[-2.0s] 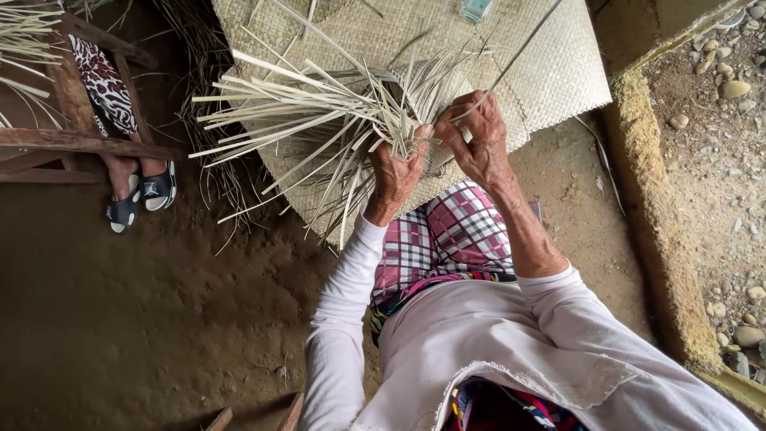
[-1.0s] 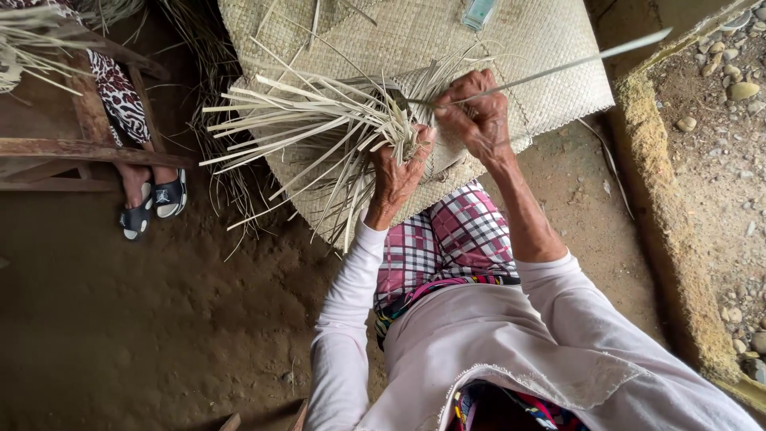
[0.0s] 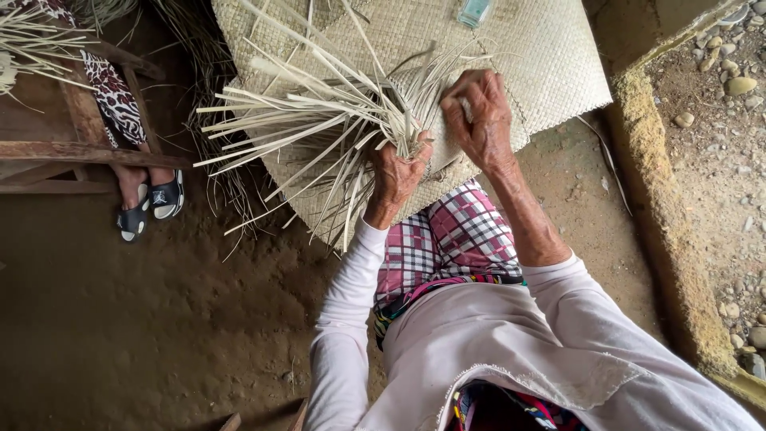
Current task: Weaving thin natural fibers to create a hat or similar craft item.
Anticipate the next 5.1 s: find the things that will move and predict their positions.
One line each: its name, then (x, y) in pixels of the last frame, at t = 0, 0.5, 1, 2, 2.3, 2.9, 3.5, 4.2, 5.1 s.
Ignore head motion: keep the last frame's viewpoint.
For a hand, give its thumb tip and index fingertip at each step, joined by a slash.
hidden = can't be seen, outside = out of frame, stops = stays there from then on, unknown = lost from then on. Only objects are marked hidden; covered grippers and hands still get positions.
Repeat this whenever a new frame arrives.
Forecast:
left hand: (431, 143)/(414, 138) (428, 140)/(419, 124) (426, 140)/(417, 136) (429, 135)/(399, 131) (428, 135)/(422, 124) (425, 134)/(421, 135) (410, 131)/(416, 114) (423, 118)/(417, 115) (416, 112)/(407, 127)
right hand: (446, 98)/(451, 97) (435, 126)/(427, 112) (438, 116)/(439, 117) (442, 99)/(445, 101) (450, 95)/(438, 105) (435, 127)/(435, 122) (424, 86)/(436, 81) (448, 88)/(441, 88) (413, 82)/(430, 77)

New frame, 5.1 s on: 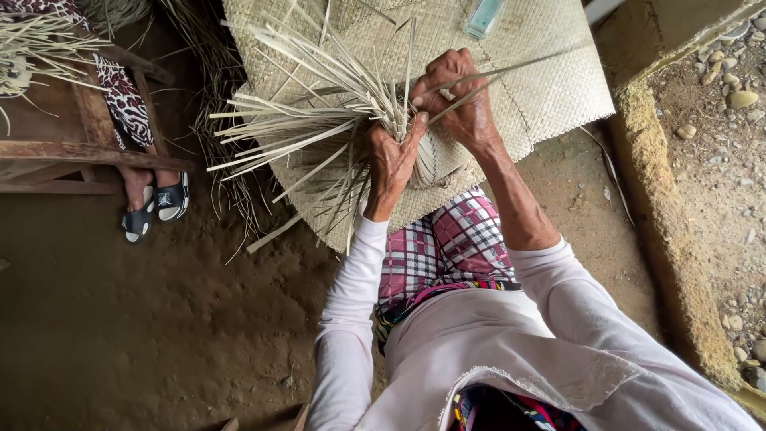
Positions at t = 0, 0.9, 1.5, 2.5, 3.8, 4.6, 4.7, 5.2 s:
left hand: (423, 118)/(413, 133) (424, 120)/(411, 131) (424, 117)/(419, 118) (416, 108)/(403, 133) (425, 118)/(405, 117) (422, 115)/(418, 106) (421, 115)/(419, 109) (410, 119)/(410, 116)
right hand: (420, 89)/(436, 85) (444, 94)/(450, 97) (430, 107)/(441, 115) (428, 114)/(431, 111) (454, 93)/(449, 91) (427, 110)/(421, 108) (430, 115)/(426, 112) (407, 82)/(414, 83)

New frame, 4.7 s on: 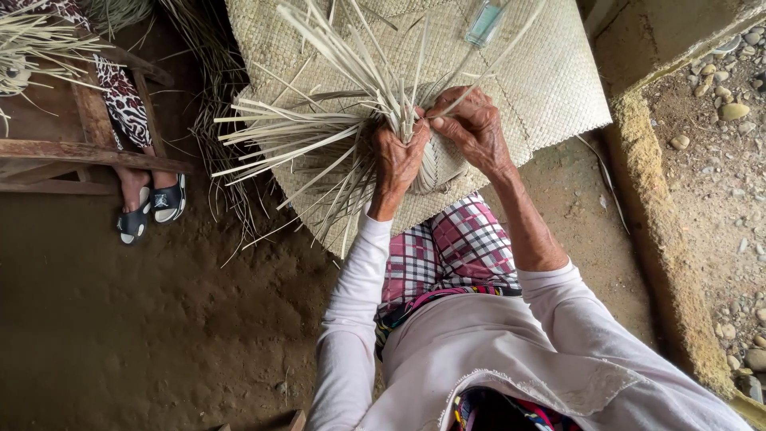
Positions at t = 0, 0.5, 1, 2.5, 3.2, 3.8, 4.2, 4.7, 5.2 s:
left hand: (425, 120)/(423, 114) (414, 123)/(414, 120) (414, 111)/(397, 126) (419, 111)/(395, 114) (410, 103)/(388, 121) (419, 105)/(411, 117) (415, 109)/(410, 100) (414, 113)/(405, 96) (409, 95)/(396, 115)
right hand: (435, 120)/(431, 116) (413, 86)/(419, 88) (424, 112)/(428, 106) (430, 105)/(428, 104) (428, 100)/(428, 95) (451, 70)/(465, 84) (426, 82)/(421, 85) (430, 80)/(429, 79) (409, 81)/(414, 79)

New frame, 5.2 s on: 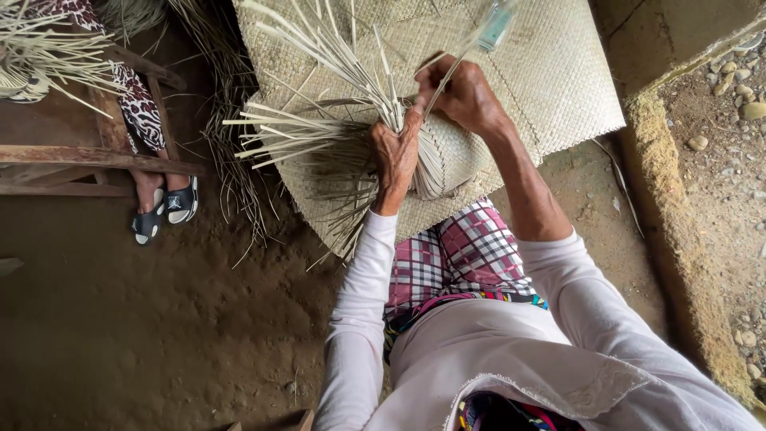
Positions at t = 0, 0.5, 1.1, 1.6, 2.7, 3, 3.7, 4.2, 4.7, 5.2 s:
left hand: (416, 107)/(403, 126) (414, 116)/(403, 122) (418, 117)/(406, 120) (417, 120)/(406, 121) (426, 139)/(414, 132) (426, 139)/(413, 132) (414, 132)/(419, 128) (420, 129)/(418, 117) (420, 125)/(407, 118) (418, 128)/(411, 126)
right hand: (416, 95)/(421, 93) (428, 103)/(440, 104) (457, 81)/(452, 95) (466, 92)/(457, 100) (482, 107)/(480, 93) (456, 105)/(450, 101) (417, 107)/(420, 109) (444, 105)/(441, 106) (452, 124)/(464, 132) (488, 162)/(483, 161)

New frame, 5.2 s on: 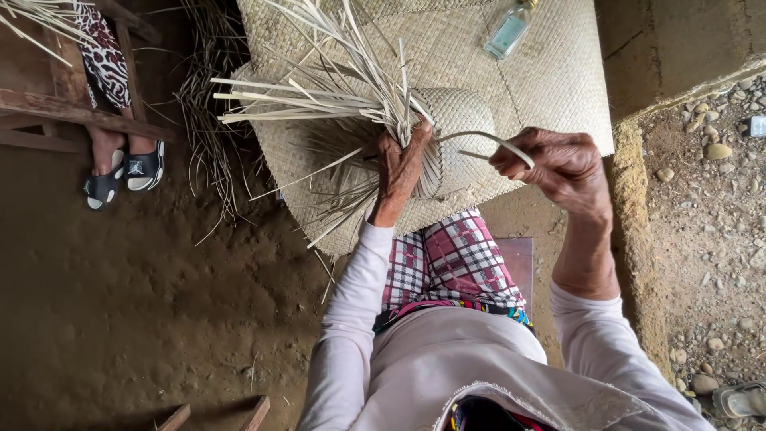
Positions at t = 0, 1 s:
left hand: (427, 129)/(418, 125) (409, 137)/(406, 119)
right hand: (511, 181)/(507, 179) (486, 193)/(481, 191)

